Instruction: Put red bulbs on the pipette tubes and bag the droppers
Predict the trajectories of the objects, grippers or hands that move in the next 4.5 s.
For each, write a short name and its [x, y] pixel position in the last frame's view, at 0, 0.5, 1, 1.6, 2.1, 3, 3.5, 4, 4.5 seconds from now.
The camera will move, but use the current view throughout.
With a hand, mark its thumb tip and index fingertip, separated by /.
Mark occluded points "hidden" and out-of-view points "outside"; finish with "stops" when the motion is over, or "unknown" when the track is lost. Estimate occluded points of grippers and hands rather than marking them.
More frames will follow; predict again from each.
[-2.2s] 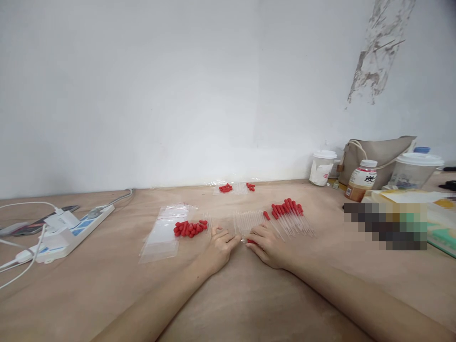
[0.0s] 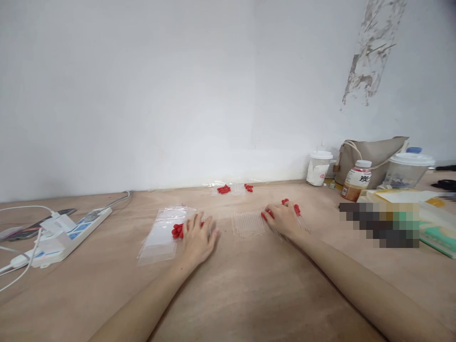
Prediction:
red rubber bulb: hidden hidden hidden hidden hidden [211, 218] [222, 222] [228, 232] [226, 233]
clear pipette tube: hidden hidden hidden hidden hidden [262, 221] [250, 215] [244, 229] [240, 233]
left hand: [215, 229]/[211, 219] [204, 230]/[203, 221] [209, 229]/[209, 219] [210, 223]/[212, 219] [209, 223]/[213, 222] [212, 220]/[215, 219] [220, 222]/[224, 219] [227, 234]/[231, 232] [228, 234]/[231, 236]
right hand: [265, 211]/[267, 214] [253, 231]/[255, 235] [248, 231]/[250, 234] [249, 233]/[250, 237] [253, 228]/[253, 232] [265, 221]/[268, 226] [260, 216]/[255, 214] [258, 231]/[253, 233] [252, 235]/[245, 235]

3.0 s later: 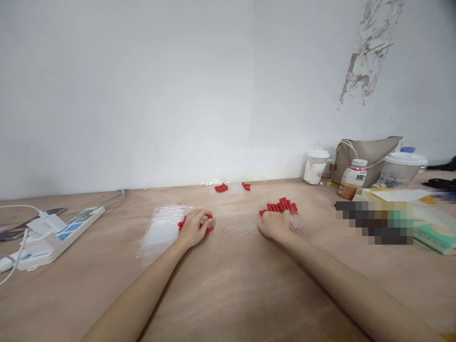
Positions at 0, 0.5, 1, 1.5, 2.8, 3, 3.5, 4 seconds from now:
red rubber bulb: [209, 217] [220, 221] [226, 231] [224, 232] [228, 247] [228, 250] [230, 250] [228, 243]
clear pipette tube: [260, 219] [249, 213] [243, 228] [238, 232] [242, 245] [243, 247] [243, 249] [239, 244]
left hand: [210, 219]/[212, 218] [218, 222]/[222, 218] [225, 233]/[229, 231] [226, 233]/[229, 236] [233, 249]/[233, 251] [234, 251]/[234, 253] [234, 251]/[235, 254] [227, 243]/[236, 235]
right hand: [263, 219]/[266, 224] [259, 215]/[253, 213] [256, 230]/[251, 232] [250, 235]/[243, 234] [249, 244]/[258, 256] [248, 245]/[254, 257] [245, 246]/[249, 261] [245, 245]/[246, 253]

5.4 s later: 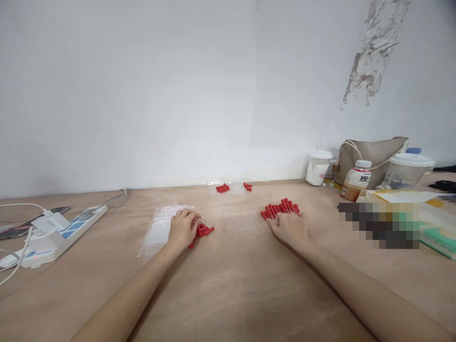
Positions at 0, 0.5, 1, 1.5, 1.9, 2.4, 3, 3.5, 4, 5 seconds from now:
red rubber bulb: hidden hidden hidden hidden [215, 228] [229, 234] [231, 242] [229, 242] [231, 247] [259, 205]
clear pipette tube: hidden [212, 220] [232, 229] [245, 234] [245, 233] [243, 233] [243, 240] [242, 241] [242, 246] [269, 215]
left hand: [199, 219]/[201, 220] [203, 218]/[203, 220] [221, 223]/[224, 225] [220, 233]/[221, 227] [216, 228]/[215, 229] [230, 237]/[232, 232] [233, 242]/[237, 246] [234, 245]/[235, 245] [235, 250]/[236, 251] [228, 242]/[226, 222]
right hand: [270, 218]/[279, 226] [271, 219]/[278, 227] [256, 228]/[254, 225] [251, 236]/[245, 236] [253, 235]/[248, 237] [252, 236]/[247, 238] [250, 239]/[244, 241] [247, 241]/[246, 249] [246, 246]/[248, 254] [271, 217]/[273, 226]

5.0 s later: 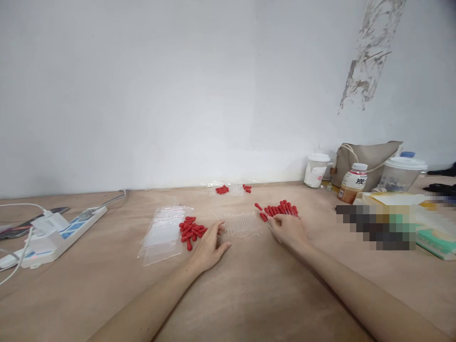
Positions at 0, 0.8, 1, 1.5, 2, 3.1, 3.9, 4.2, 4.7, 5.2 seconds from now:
red rubber bulb: hidden hidden hidden hidden hidden [213, 224] [229, 242] [240, 252] [229, 241] hidden
left hand: [227, 243]/[225, 222] [227, 241]/[228, 234] [215, 230]/[211, 223] [209, 229]/[203, 226] [218, 230]/[218, 230] [213, 222]/[210, 225] [223, 231]/[224, 229] [242, 253]/[243, 254] [231, 243]/[230, 245] [215, 225]/[220, 228]
right hand: [270, 218]/[271, 227] [265, 222]/[275, 237] [265, 221]/[275, 235] [265, 222]/[269, 230] [260, 219]/[262, 222] [268, 220]/[263, 215] [264, 229]/[256, 223] [261, 228]/[256, 227] stops

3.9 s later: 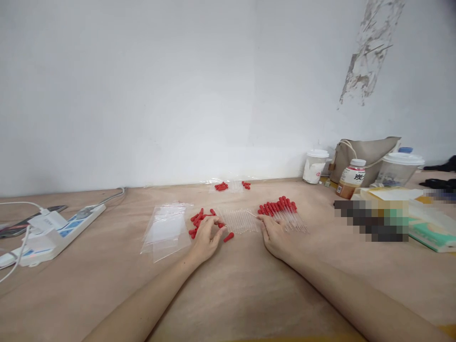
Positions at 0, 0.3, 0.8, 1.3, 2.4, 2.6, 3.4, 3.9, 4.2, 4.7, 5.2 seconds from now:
red rubber bulb: [229, 237] [240, 247] [229, 237] hidden [231, 232] [232, 235] [232, 237] [274, 200] hidden hidden hidden
clear pipette tube: [254, 216] [253, 218] [253, 220] [252, 220] [244, 231] [243, 235] [243, 237] [280, 211] hidden hidden hidden
red rubber bulb: hidden hidden hidden hidden hidden hidden hidden hidden [216, 241] [227, 238] [228, 236]
left hand: [223, 227]/[224, 225] [242, 248]/[243, 249] [231, 238]/[230, 240] [215, 221]/[220, 224] [235, 234]/[237, 234] [236, 235]/[237, 238] [237, 238]/[238, 238] [230, 253]/[230, 242] [224, 242]/[225, 245] [232, 240]/[232, 239] [232, 239]/[229, 235]
right hand: [263, 224]/[256, 219] [261, 224]/[256, 223] [261, 225]/[255, 225] [260, 224]/[256, 226] [253, 232]/[246, 233] [253, 234]/[247, 238] [247, 238]/[244, 242] [279, 210]/[282, 219] [281, 211]/[287, 219] [256, 219]/[259, 223] [254, 214]/[257, 219]

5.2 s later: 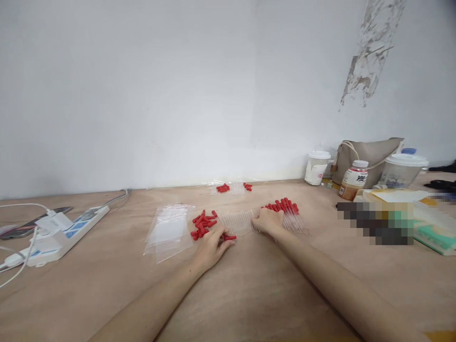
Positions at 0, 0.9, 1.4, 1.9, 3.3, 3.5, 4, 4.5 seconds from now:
red rubber bulb: [229, 237] [232, 240] [235, 246] [234, 247] [272, 204] hidden hidden hidden
clear pipette tube: [253, 221] [245, 241] [245, 244] [245, 247] [280, 215] hidden hidden hidden
left hand: [233, 241]/[231, 237] [236, 242]/[237, 242] [239, 248]/[238, 250] [239, 249]/[237, 252] [233, 241]/[234, 245] [233, 241]/[234, 244] [232, 240]/[234, 242] [214, 211]/[216, 214]
right hand: [255, 216]/[259, 221] [253, 242]/[251, 245] [253, 242]/[250, 246] [251, 245]/[252, 252] [276, 212]/[282, 221] [260, 219]/[265, 223] [254, 219]/[257, 223] [260, 232]/[260, 236]

